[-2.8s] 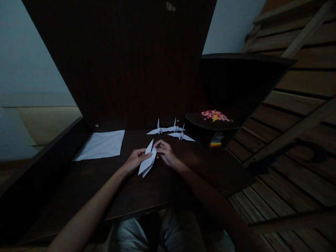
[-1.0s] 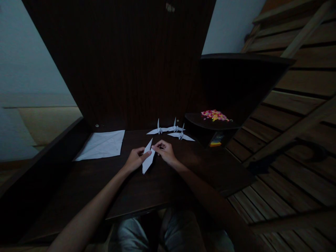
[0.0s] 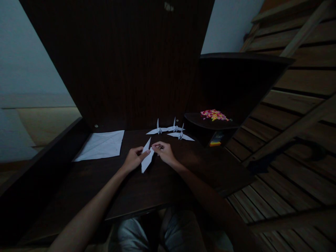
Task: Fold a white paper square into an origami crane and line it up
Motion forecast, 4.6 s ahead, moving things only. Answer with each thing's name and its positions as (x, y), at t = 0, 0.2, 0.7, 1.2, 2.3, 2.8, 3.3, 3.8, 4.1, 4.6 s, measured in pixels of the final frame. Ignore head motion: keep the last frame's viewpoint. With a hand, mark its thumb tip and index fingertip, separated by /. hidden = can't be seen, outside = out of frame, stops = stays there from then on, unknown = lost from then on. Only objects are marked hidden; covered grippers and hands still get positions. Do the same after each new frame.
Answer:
white origami crane: (147, 156) (146, 156) (147, 157) (146, 156) (146, 156) (148, 158) (146, 154) (146, 155) (147, 155) (150, 146)
left hand: (151, 152)/(149, 154) (151, 152)/(149, 154) (151, 153)/(150, 154) (150, 152)/(150, 152) (151, 151)/(150, 152) (153, 154)/(152, 155) (147, 148)/(147, 148) (148, 149)/(148, 150) (149, 150)/(149, 150) (148, 149)/(140, 142)
right hand: (152, 147)/(152, 147) (152, 148)/(151, 146) (153, 147)/(154, 143) (152, 148)/(154, 143) (153, 148)/(153, 144) (153, 148)/(157, 144) (150, 146)/(152, 153) (150, 147)/(152, 156) (151, 149)/(151, 149) (152, 149)/(152, 148)

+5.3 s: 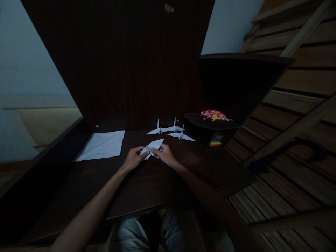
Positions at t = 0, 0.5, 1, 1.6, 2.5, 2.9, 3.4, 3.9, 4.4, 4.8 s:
right hand: (151, 149)/(152, 149) (152, 148)/(154, 151) (154, 144)/(156, 150) (154, 144)/(157, 149) (157, 142)/(159, 148) (157, 142)/(159, 147) (158, 142)/(159, 147) (158, 141)/(159, 146) (157, 141)/(158, 146) (160, 138)/(159, 146)

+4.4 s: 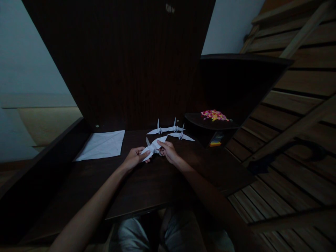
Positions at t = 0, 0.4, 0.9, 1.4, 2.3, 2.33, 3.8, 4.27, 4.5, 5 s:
white origami crane: (153, 148) (148, 143) (149, 147) (156, 142) (160, 137) stops
left hand: (152, 152)/(151, 154) (149, 148)/(148, 148) (149, 149)/(150, 150) (141, 144)/(142, 148) (139, 143)/(139, 144) (139, 143)/(139, 144) (131, 144)/(128, 142) (122, 148)/(120, 146) (120, 147)/(118, 148) (123, 143)/(120, 145)
right hand: (157, 141)/(158, 146) (160, 138)/(159, 146) (155, 147)/(155, 148) (161, 143)/(161, 146) (163, 137)/(163, 140) (163, 137)/(163, 140) (161, 143)/(165, 148) (154, 143)/(158, 151) (156, 142)/(160, 151) (148, 142)/(146, 142)

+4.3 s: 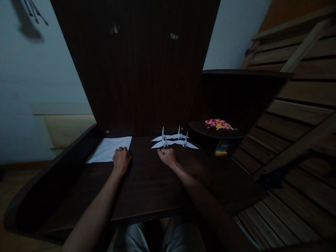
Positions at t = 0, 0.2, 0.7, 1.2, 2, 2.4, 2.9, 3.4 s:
white paper square: (111, 150) (110, 149) (114, 147) (139, 151) (155, 142) (155, 144) (153, 146) (150, 151)
left hand: (128, 152)/(127, 151) (127, 151)/(124, 152) (129, 148)/(126, 150) (153, 160)/(153, 159) (138, 147)/(134, 141) (139, 150)/(136, 144) (136, 149)/(134, 144) (134, 150)/(130, 143)
right hand: (159, 150)/(162, 157) (160, 149)/(164, 157) (153, 148)/(151, 148) (149, 151)/(148, 148) (165, 143)/(165, 141) (169, 141)/(170, 138) (170, 143)/(172, 138) (167, 144)/(168, 144)

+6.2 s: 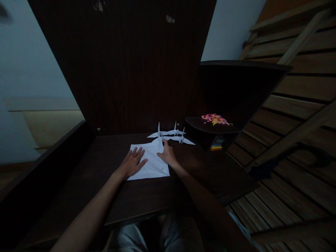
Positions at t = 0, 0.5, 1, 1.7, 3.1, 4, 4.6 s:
white paper square: (148, 160) (146, 159) (145, 159) (141, 162) (140, 163) (140, 164) (144, 156)
left hand: (146, 161)/(145, 151) (146, 160)/(139, 145) (146, 157)/(133, 139) (129, 147)/(129, 141) (136, 154)/(137, 147) (139, 156)/(135, 145) (140, 155)/(135, 142)
right hand: (159, 154)/(160, 141) (152, 157)/(149, 146) (152, 164)/(146, 148) (155, 169)/(142, 161) (151, 170)/(148, 157) (141, 160)/(143, 150) (148, 150)/(149, 149)

